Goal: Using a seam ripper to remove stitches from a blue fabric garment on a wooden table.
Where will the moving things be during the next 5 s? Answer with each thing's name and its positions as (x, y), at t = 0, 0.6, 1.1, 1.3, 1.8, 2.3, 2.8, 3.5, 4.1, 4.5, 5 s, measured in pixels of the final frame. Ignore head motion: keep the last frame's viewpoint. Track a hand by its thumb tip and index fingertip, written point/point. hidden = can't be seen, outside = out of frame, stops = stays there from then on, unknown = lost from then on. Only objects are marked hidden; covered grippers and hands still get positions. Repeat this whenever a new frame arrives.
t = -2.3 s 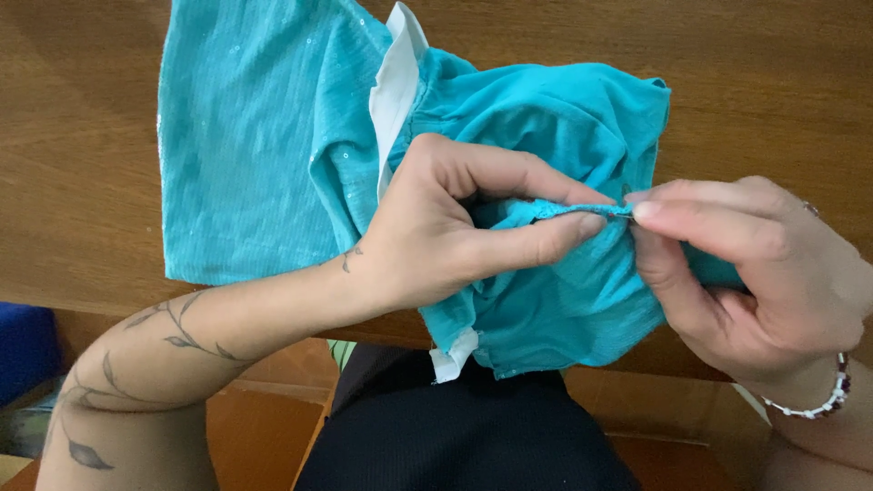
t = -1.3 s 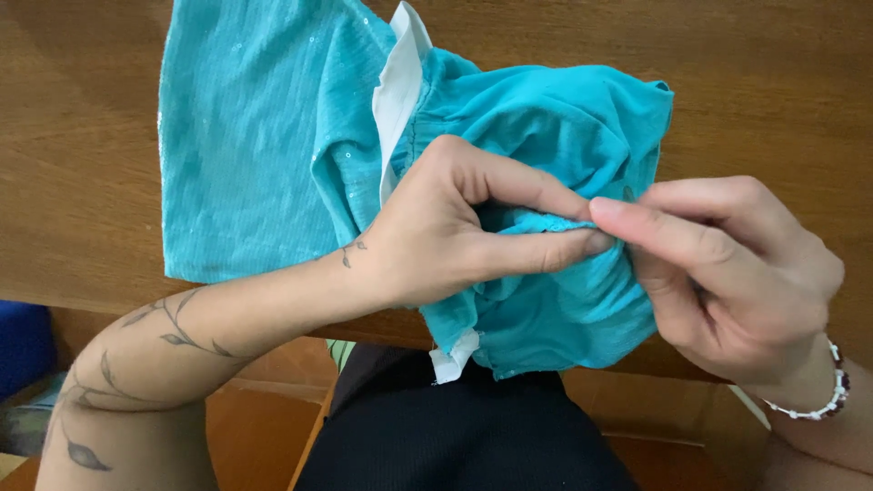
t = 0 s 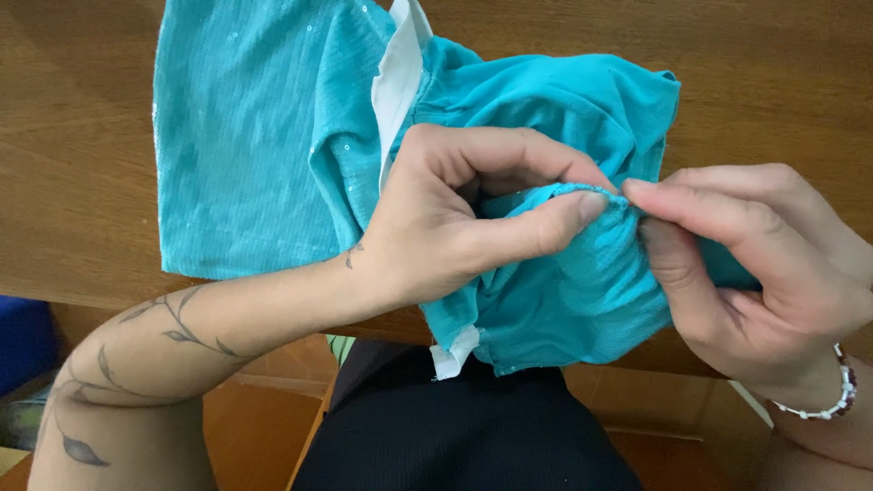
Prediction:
turquoise fabric garment: (443, 109) (442, 112) (443, 116) (442, 122) (433, 114) (443, 104) (443, 109) (444, 107) (462, 121) (473, 120) (465, 120)
red-handled seam ripper: hidden (655, 220) (670, 222) (653, 221) (724, 191) (733, 206) (703, 204) (665, 201) (698, 204) (724, 206) (721, 213)
left hand: (595, 209)/(609, 187) (592, 206)/(610, 191) (597, 225)/(609, 203) (593, 222)/(606, 192) (579, 191)/(598, 168) (592, 202)/(615, 178) (594, 209)/(617, 187) (593, 205)/(618, 193) (593, 234)/(602, 205) (586, 233)/(591, 204) (586, 233)/(586, 205)
right hand: (650, 208)/(643, 189) (651, 216)/(646, 193) (647, 223)/(659, 183) (637, 213)/(635, 197) (698, 195)/(701, 173) (719, 205)/(734, 156) (695, 198)/(702, 186) (684, 188)/(688, 188) (665, 215)/(657, 201) (657, 217)/(645, 199) (652, 221)/(637, 200)

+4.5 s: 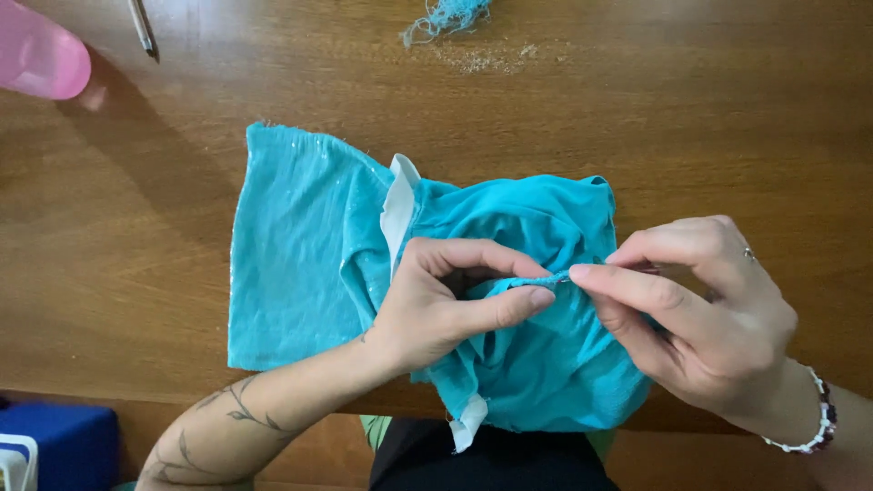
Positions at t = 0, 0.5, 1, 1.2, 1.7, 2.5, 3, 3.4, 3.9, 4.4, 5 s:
red-handled seam ripper: (641, 270) (642, 276) (641, 275) (637, 276) (635, 274) (554, 286) (578, 273) (577, 277) (575, 282) (574, 288) (570, 290)
right hand: (594, 284)/(582, 271) (593, 288)/(578, 273) (594, 284)/(576, 273) (591, 288)/(572, 276) (590, 290)/(571, 281) (575, 292)/(564, 274) (589, 287)/(586, 267) (595, 291)/(589, 276) (594, 287)/(590, 274) (593, 291)/(584, 280) (587, 297)/(580, 279)

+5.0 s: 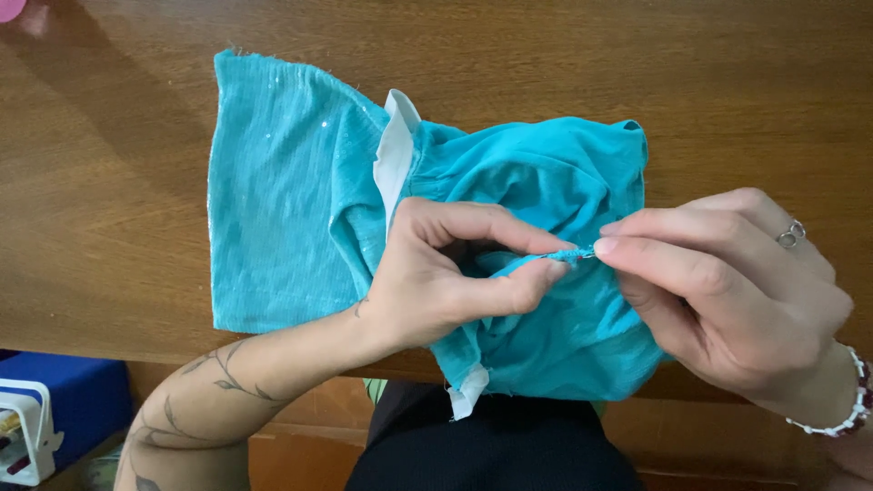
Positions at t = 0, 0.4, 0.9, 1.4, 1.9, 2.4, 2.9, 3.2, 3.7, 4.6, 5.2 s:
turquoise fabric garment: (443, 191) (442, 192) (438, 191) (439, 191) (441, 191) (435, 191) (428, 194) (423, 179) (423, 179) (465, 223) (473, 299)
red-handled seam ripper: (593, 255) (587, 260) (590, 261) (584, 262) (583, 262) (579, 249) (582, 236) (677, 174) (692, 178) (660, 211) (680, 196)
left hand: (559, 273)/(565, 254) (562, 274)/(566, 254) (564, 279)/(566, 260) (563, 278)/(563, 262) (563, 278)/(559, 263) (558, 264)/(551, 255) (566, 274)/(572, 240) (543, 248)/(561, 213) (548, 260)/(561, 214) (554, 264)/(548, 215) (533, 216)/(555, 224)
right hand: (613, 263)/(606, 242) (608, 267)/(598, 247) (611, 265)/(603, 249) (607, 267)/(600, 253) (604, 267)/(602, 253) (583, 269)/(603, 242) (579, 260)/(602, 216) (649, 197)/(676, 145) (686, 180)/(691, 167) (598, 232)/(591, 201) (587, 240)/(603, 217)

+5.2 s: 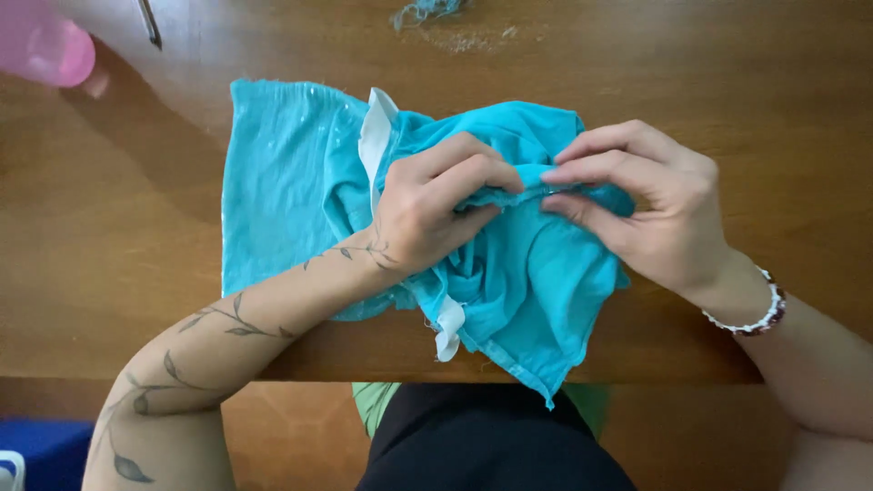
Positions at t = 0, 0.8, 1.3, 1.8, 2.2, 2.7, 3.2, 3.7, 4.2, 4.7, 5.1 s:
turquoise fabric garment: (457, 259) (444, 247) (458, 225) (478, 205) (474, 205) (466, 208) (456, 215) (460, 220) (454, 213) (461, 208) (454, 209)
red-handled seam ripper: (601, 151) (618, 133) outside outside outside outside stops
left hand: (501, 190)/(514, 184) (507, 190)/(505, 178) (490, 168)/(500, 163) (490, 155)/(533, 109) (514, 130)/(534, 98) (513, 133)/(523, 101) (479, 135)/(485, 125) (491, 146)/(505, 119) (497, 136)/(478, 142) (508, 143)/(484, 146) (497, 145)/(476, 147)
right hand: (544, 202)/(551, 179) (587, 130)/(591, 159) outside outside outside outside (542, 99)/(538, 110) (585, 49)/(595, 56) (516, 143)/(500, 98) (511, 128)/(508, 128) (546, 45)/(558, 53)

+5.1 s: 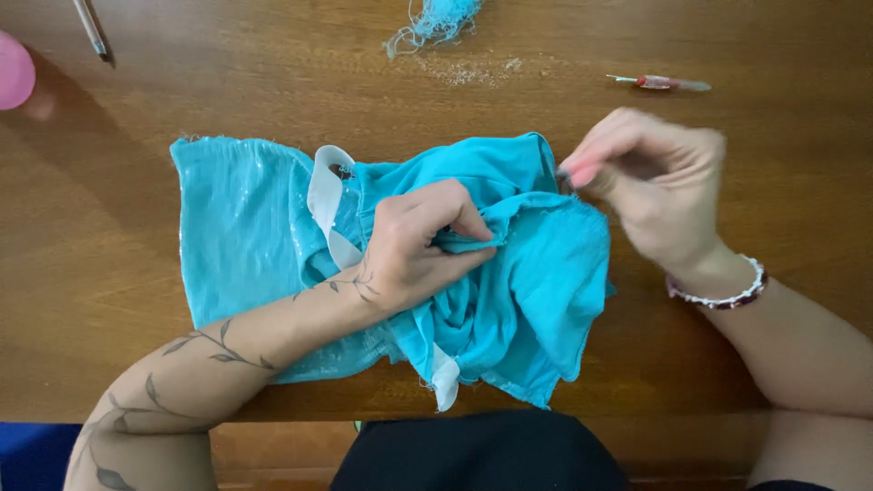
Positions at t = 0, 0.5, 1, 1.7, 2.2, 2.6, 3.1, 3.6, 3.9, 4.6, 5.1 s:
turquoise fabric garment: (443, 293) (434, 292) (430, 293) (426, 297) (429, 305) (436, 307) (430, 314) (417, 317) (432, 298) (428, 326) (428, 320)
left hand: (499, 239)/(479, 241) (510, 248)/(509, 219) (515, 251)/(515, 234) (513, 245)/(521, 231) (528, 258)/(526, 218) (512, 244)/(494, 242) (515, 252)/(483, 249) (514, 270)/(494, 257) (525, 234)/(492, 241) (531, 295)/(534, 262) (532, 288)/(522, 266)
right hand: (567, 167)/(576, 176) (513, 229)/(511, 212) (559, 196)/(554, 204) (536, 211)/(530, 214) (532, 208)/(534, 220) (531, 226)/(533, 251) (571, 209)/(569, 257) (554, 256)/(607, 281) (589, 163)/(582, 201) (548, 233)/(567, 276) (557, 213)/(563, 251)

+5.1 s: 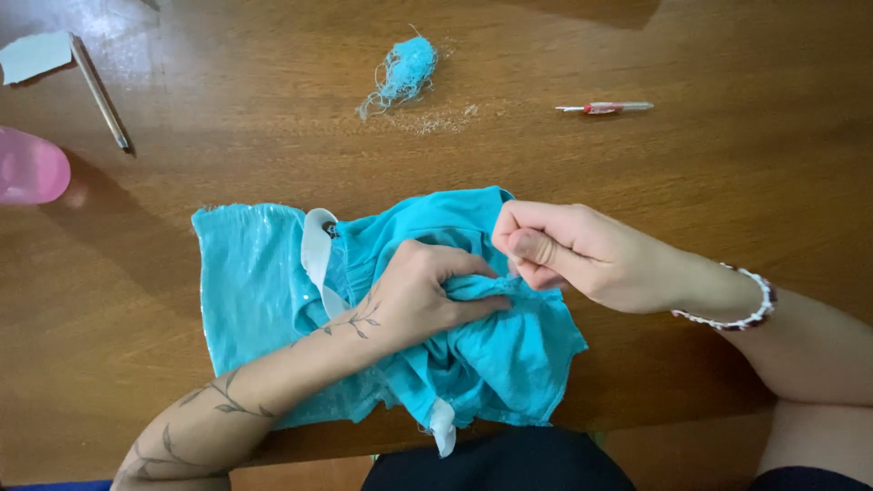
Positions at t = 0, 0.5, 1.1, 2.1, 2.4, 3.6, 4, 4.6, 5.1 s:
turquoise fabric garment: (416, 348) (402, 338) (413, 336) (397, 356) (384, 343) (378, 307) (376, 294) (370, 260) (367, 242)
left hand: (508, 307)/(498, 289) (490, 295)/(473, 286) (496, 268)/(505, 254) (499, 331)/(483, 297) (486, 350)/(500, 287) (523, 332)/(516, 326) (509, 318)/(515, 317) (497, 332)/(499, 313) (449, 274)/(444, 248)
right hand: (510, 237)/(524, 270) (534, 255)/(574, 283) (594, 226)/(561, 260) (486, 237)/(402, 225) (480, 235)/(446, 237) (465, 209)/(482, 224) (486, 170)/(491, 182) (481, 191)/(495, 201) (490, 168)/(531, 182)

